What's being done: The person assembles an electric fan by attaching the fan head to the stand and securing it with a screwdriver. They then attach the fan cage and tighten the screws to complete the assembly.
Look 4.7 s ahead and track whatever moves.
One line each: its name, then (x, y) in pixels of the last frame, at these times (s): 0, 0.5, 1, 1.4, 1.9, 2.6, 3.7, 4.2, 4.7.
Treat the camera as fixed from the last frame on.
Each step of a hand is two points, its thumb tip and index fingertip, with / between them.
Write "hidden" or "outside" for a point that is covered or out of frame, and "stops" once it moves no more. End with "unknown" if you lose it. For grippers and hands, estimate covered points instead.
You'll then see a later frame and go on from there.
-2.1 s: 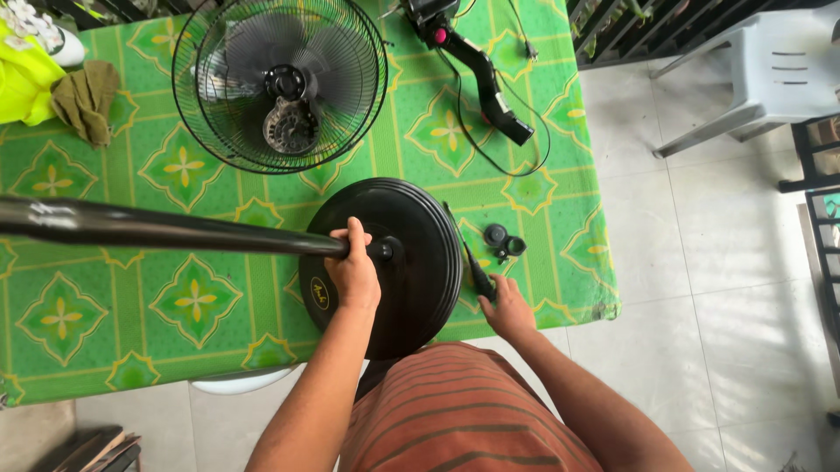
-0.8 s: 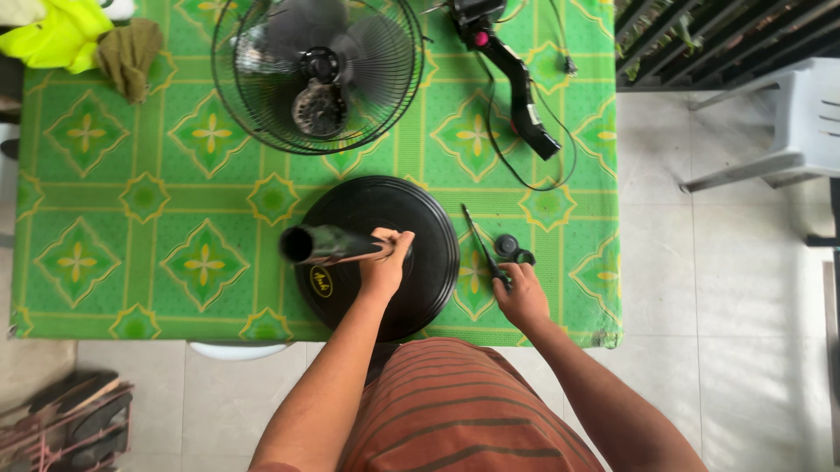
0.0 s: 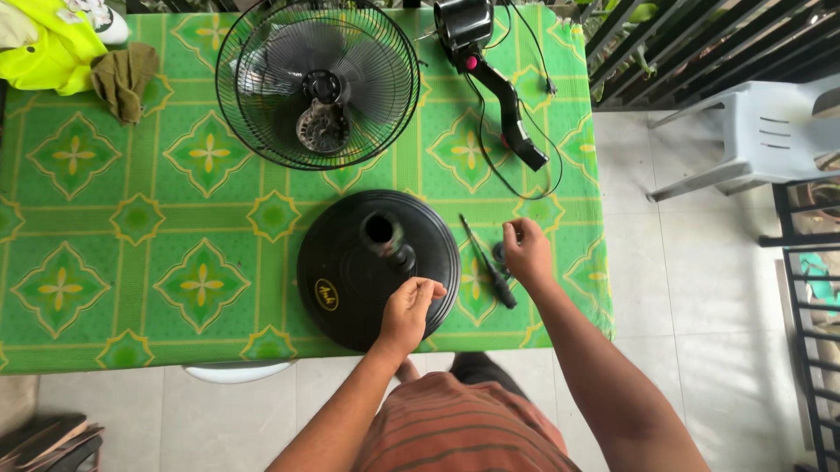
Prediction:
black fan motor head with neck and pink knobs: (482, 72) (477, 71) (473, 74) (485, 84) (504, 92) outside outside outside outside
black power cord with plug: (525, 197) (525, 197) (525, 197) (493, 194) (486, 184) (368, 156) hidden (523, 138) (523, 138)
left hand: (429, 285)/(439, 289) (428, 283)/(436, 286) (413, 310)/(420, 310) (406, 306)/(413, 305) (393, 299)/(401, 297) (356, 224)/(358, 199) (416, 197)/(381, 96) (460, 198)/(401, 27) (389, 162)/(313, 42)
right hand: (503, 221)/(507, 224) (501, 126)/(531, 103) (482, 114)/(501, 103) (499, 131)/(509, 124) (520, 160)/(522, 146) outside (473, 13)/outside (447, 48)/outside (457, 116)/(459, 61)

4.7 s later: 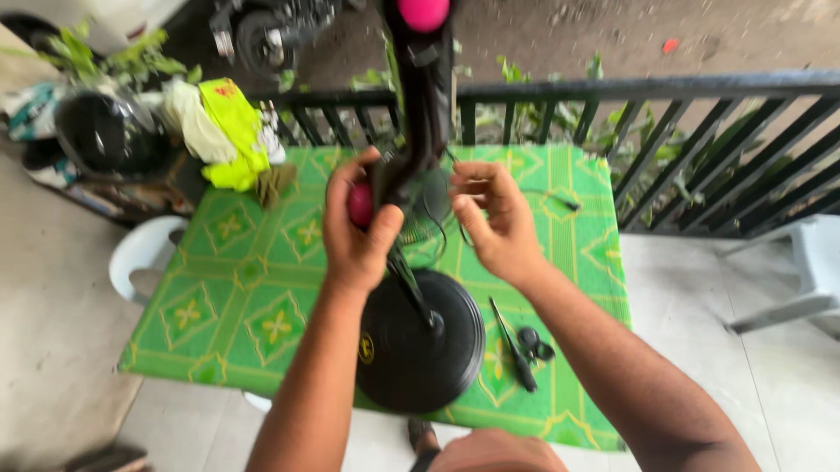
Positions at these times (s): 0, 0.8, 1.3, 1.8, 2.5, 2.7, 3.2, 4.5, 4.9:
black fan motor head with neck and pink knobs: (423, 79) (389, 158) (402, 131) (417, 106) (417, 96) (419, 89) (433, 82) (440, 73) (437, 74)
left hand: (395, 213)/(370, 154) (387, 224)/(340, 170) (390, 224)/(355, 160) (400, 218)/(365, 153) (402, 218)/(363, 158) (403, 215)/(366, 155) (411, 216)/(373, 155) (416, 209)/(371, 151) (416, 211)/(371, 152)
right hand: (456, 201)/(460, 170) (531, 355)/(523, 336) (516, 337)/(517, 329) (413, 246)/(411, 222) (415, 246)/(414, 220) (418, 248)/(416, 220) (421, 250)/(419, 224) (430, 243)/(426, 219) (424, 232)/(425, 219)

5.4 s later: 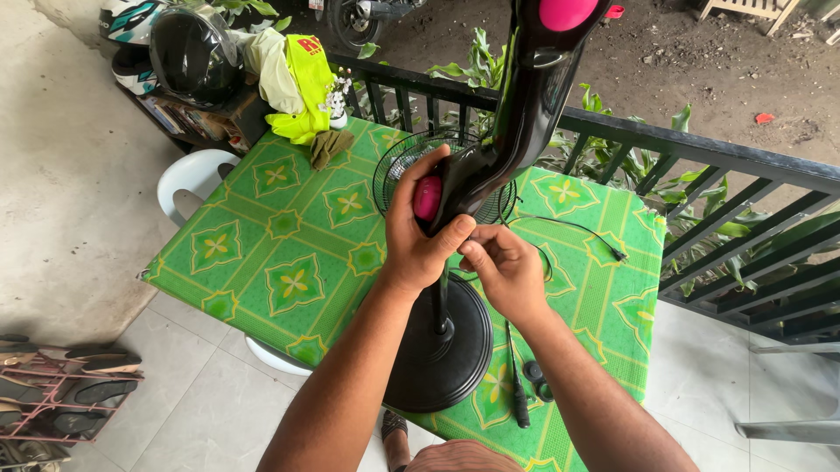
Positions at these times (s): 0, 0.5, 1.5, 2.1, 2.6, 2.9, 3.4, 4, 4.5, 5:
black fan motor head with neck and pink knobs: (535, 92) (544, 88) (558, 89) (558, 87) (563, 80) (564, 76) (560, 85) (562, 91) (564, 89) (570, 89)
right hand: (466, 246)/(467, 238) (467, 247)/(470, 231) (469, 240)/(472, 226) (470, 242)/(473, 222) (463, 242)/(465, 235) (463, 253)/(473, 220) (468, 234)/(462, 236) (466, 241)/(463, 235) (464, 249)/(470, 229) (482, 239)/(474, 232)

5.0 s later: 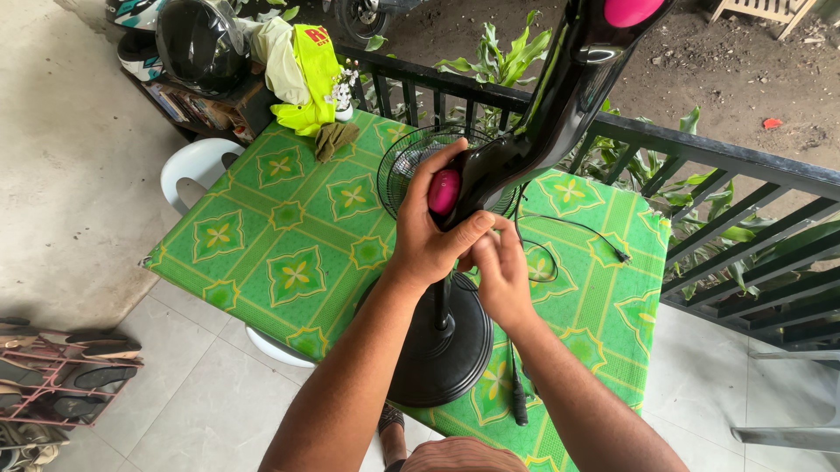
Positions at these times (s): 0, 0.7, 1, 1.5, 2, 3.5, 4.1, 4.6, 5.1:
black fan motor head with neck and pink knobs: (577, 89) (574, 86) (557, 89) (555, 87) (562, 86) (556, 90) (551, 90) (544, 117) (544, 117)
left hand: (487, 216)/(458, 143) (486, 215)/(455, 141) (480, 216)/(451, 145) (479, 214)/(450, 143) (483, 216)/(451, 147) (482, 217)/(451, 144) (481, 213)/(452, 141) (411, 234)/(444, 187) (438, 211)/(457, 223)
right hand: (484, 236)/(476, 228) (476, 247)/(479, 223) (470, 236)/(466, 227) (468, 242)/(470, 223) (470, 246)/(476, 222) (466, 226)/(466, 232) (466, 217)/(458, 228) (513, 267)/(522, 244) (495, 266)/(490, 253)

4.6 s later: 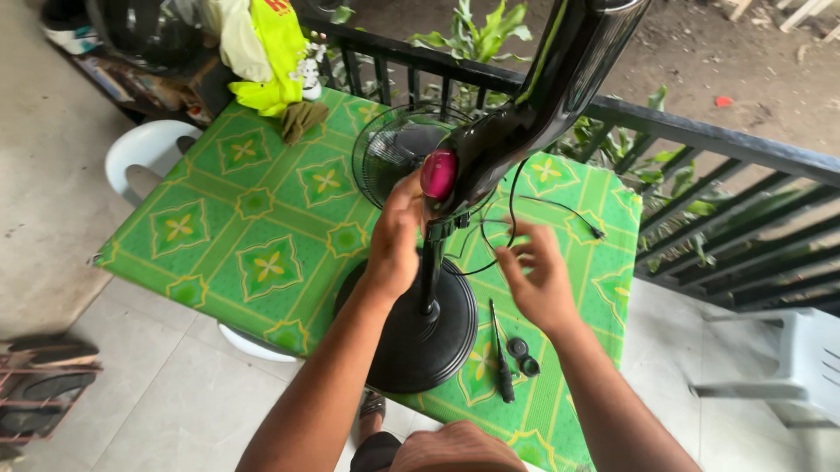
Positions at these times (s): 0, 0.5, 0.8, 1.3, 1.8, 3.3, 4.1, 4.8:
black fan stand with round base and pole: (420, 317) (420, 317) (420, 317) (420, 317) (420, 317) (420, 317) (395, 338) outside
black fan motor head with neck and pink knobs: (567, 72) (567, 72) (567, 72) (567, 72) (567, 72) (567, 72) (483, 236) outside
black power cord with plug: (505, 220) (505, 220) (431, 208) (394, 215) (371, 220) (395, 245) (386, 304) (488, 430)
left hand: (401, 219)/(432, 168) (421, 195)/(441, 206) (433, 238)/(443, 240) (374, 243)/(376, 242) (341, 238)/(345, 245) (436, 280)/(444, 276) (457, 332)/(448, 318) (573, 342)/(596, 339)
right hand: (503, 250)/(511, 226) (483, 249)/(477, 237) (575, 250)/(591, 201) (465, 327)/(464, 320) (436, 316)/(443, 310) (472, 299)/(565, 272) (565, 204)/(525, 209) unknown

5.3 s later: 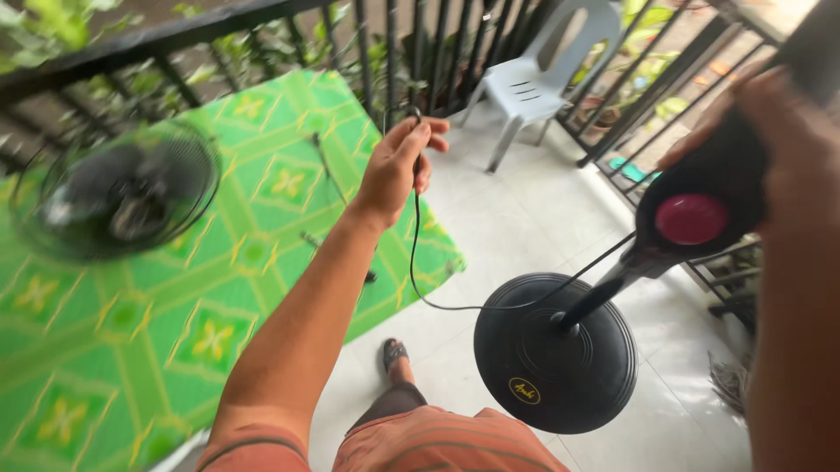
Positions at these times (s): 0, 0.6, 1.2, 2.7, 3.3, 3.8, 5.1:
black fan stand with round base and pole: (560, 334) (525, 271) (491, 239) (473, 230) (470, 221) stops
black fan motor head with neck and pink knobs: (755, 138) (672, 163) (552, 185) (529, 169) stops
black power cord with plug: (416, 210) (456, 184) (407, 191) (383, 218) (370, 171) (366, 195) (380, 171)
left hand: (422, 124)/(443, 126) (476, 130)/(488, 135) (426, 199)/(424, 187) (402, 228)/(394, 222) (338, 184)/(334, 177) (327, 192)/(296, 190) (195, 229)/(166, 231)
right hand: (743, 94)/(721, 105) (603, 197)/(608, 196) (510, 204)/(513, 200) (497, 186)/(502, 187) (469, 243)/(464, 243) (437, 235)/(435, 226) (385, 242)/(380, 237)

